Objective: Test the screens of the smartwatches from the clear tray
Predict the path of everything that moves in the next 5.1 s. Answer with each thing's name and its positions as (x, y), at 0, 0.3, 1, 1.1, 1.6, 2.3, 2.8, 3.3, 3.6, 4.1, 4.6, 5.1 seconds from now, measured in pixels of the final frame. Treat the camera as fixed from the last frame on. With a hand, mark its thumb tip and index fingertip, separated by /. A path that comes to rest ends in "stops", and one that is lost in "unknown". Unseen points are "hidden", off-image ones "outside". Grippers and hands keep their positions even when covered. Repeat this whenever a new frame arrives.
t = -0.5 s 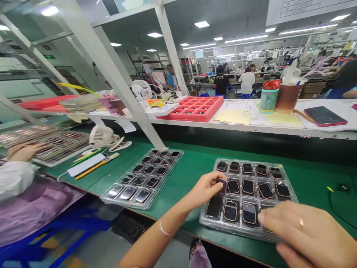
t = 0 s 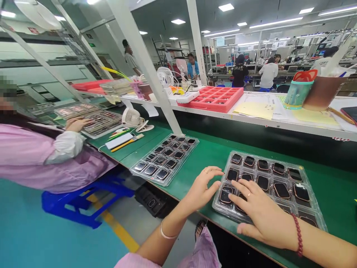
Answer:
rose-gold smartwatch: (266, 198) (268, 192) (273, 179) (267, 165) (256, 163) (252, 165) (253, 164) (252, 166) (258, 162) (256, 164) stops
rose-gold smartwatch: (286, 204) (288, 197) (292, 183) (288, 170) (276, 164) (268, 168) (269, 169) (270, 169) (270, 164) (272, 167) stops
left hand: (220, 182)/(226, 177) (221, 182)/(226, 177) (272, 184)/(278, 182) (269, 171)/(274, 168) (257, 160)/(260, 155) (254, 164)/(259, 160) (253, 171)/(261, 161) (253, 170)/(260, 161) (259, 168)/(266, 161) (261, 165)/(264, 162) (261, 166)/(263, 165) (261, 166)/(264, 166)
right hand: (239, 228)/(229, 199) (249, 214)/(242, 203) (289, 186)/(291, 183) (285, 171)/(283, 167) (274, 163)/(270, 156) (270, 169)/(264, 160) (270, 175)/(263, 161) (273, 170)/(266, 161) (273, 165)/(266, 157) (270, 167)/(265, 161) (270, 166)/(265, 166) (269, 166)/(264, 166)

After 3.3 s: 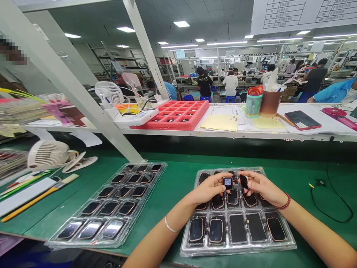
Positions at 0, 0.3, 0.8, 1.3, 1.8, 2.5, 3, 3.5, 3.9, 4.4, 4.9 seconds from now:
rose-gold smartwatch: (228, 182) (232, 177) stops
left hand: (229, 189)/(234, 176) (234, 185)/(239, 175) (235, 181)/(238, 176) (236, 181)/(238, 179) (236, 181)/(238, 179) (234, 184)/(236, 176) (233, 184)/(236, 175) (236, 179)/(237, 173) (233, 184)/(237, 173) (234, 180)/(238, 178) (234, 181)/(237, 178)

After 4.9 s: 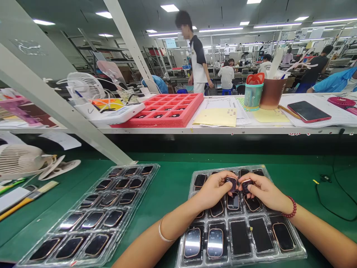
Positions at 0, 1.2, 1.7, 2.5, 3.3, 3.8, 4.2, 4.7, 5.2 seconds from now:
left hand: (235, 184)/(238, 180) (233, 187)/(236, 174) (232, 186)/(236, 174) (228, 191)/(237, 175) (228, 191)/(237, 175) (228, 191)/(238, 176) (229, 191)/(237, 176) (232, 187)/(236, 175) (233, 187)/(236, 174)
right hand: (246, 187)/(239, 183) (248, 192)/(237, 180) stops

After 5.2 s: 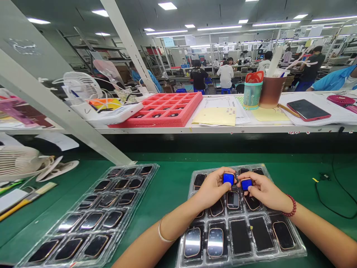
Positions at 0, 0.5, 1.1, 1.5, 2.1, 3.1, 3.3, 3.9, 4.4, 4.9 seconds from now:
rose-gold smartwatch: (228, 179) (228, 179) (228, 180) (228, 177) (227, 178) (231, 181) (229, 177) (227, 178) (228, 178) (226, 169)
rose-gold smartwatch: (247, 184) (246, 184) (251, 186) (249, 182) (249, 182) (252, 186) (246, 181) (246, 182) (246, 182) (250, 173)
left hand: (233, 186)/(235, 174) (235, 183)/(235, 175) (232, 174)/(235, 177) (234, 178)/(235, 172) (234, 185)/(234, 173) (232, 178)/(237, 174) (231, 184)/(236, 170) (232, 185)/(235, 172) (232, 186)/(236, 173) (230, 176)/(232, 164)
right hand: (248, 190)/(237, 179) (247, 188)/(237, 180) (246, 183)/(242, 184) (245, 185)/(241, 178) (246, 189)/(240, 178) (247, 186)/(244, 185) (248, 187)/(240, 176) (249, 190)/(238, 178) (251, 191)/(238, 178) (251, 181)/(244, 164)

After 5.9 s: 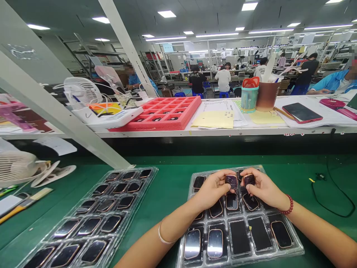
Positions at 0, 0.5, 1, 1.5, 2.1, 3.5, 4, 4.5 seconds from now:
rose-gold smartwatch: (249, 180) (249, 181) (248, 181) (248, 181) (249, 183) (250, 185) (261, 194) hidden
right hand: (246, 188)/(241, 176) (246, 188)/(240, 178) (245, 188)/(240, 178) (246, 188)/(240, 179) (247, 187)/(241, 180) (246, 190)/(241, 180) (270, 191)/(252, 183) (296, 248)/(269, 225)

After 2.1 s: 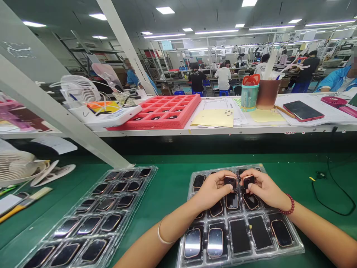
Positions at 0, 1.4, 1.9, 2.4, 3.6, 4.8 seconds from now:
rose-gold smartwatch: (249, 182) (250, 184) (261, 194) hidden (247, 185) (244, 179)
right hand: (247, 186)/(241, 179) (246, 189)/(242, 179) (271, 191)/(253, 182) (299, 249)/(270, 226) (247, 191)/(238, 180) (246, 186)/(238, 170)

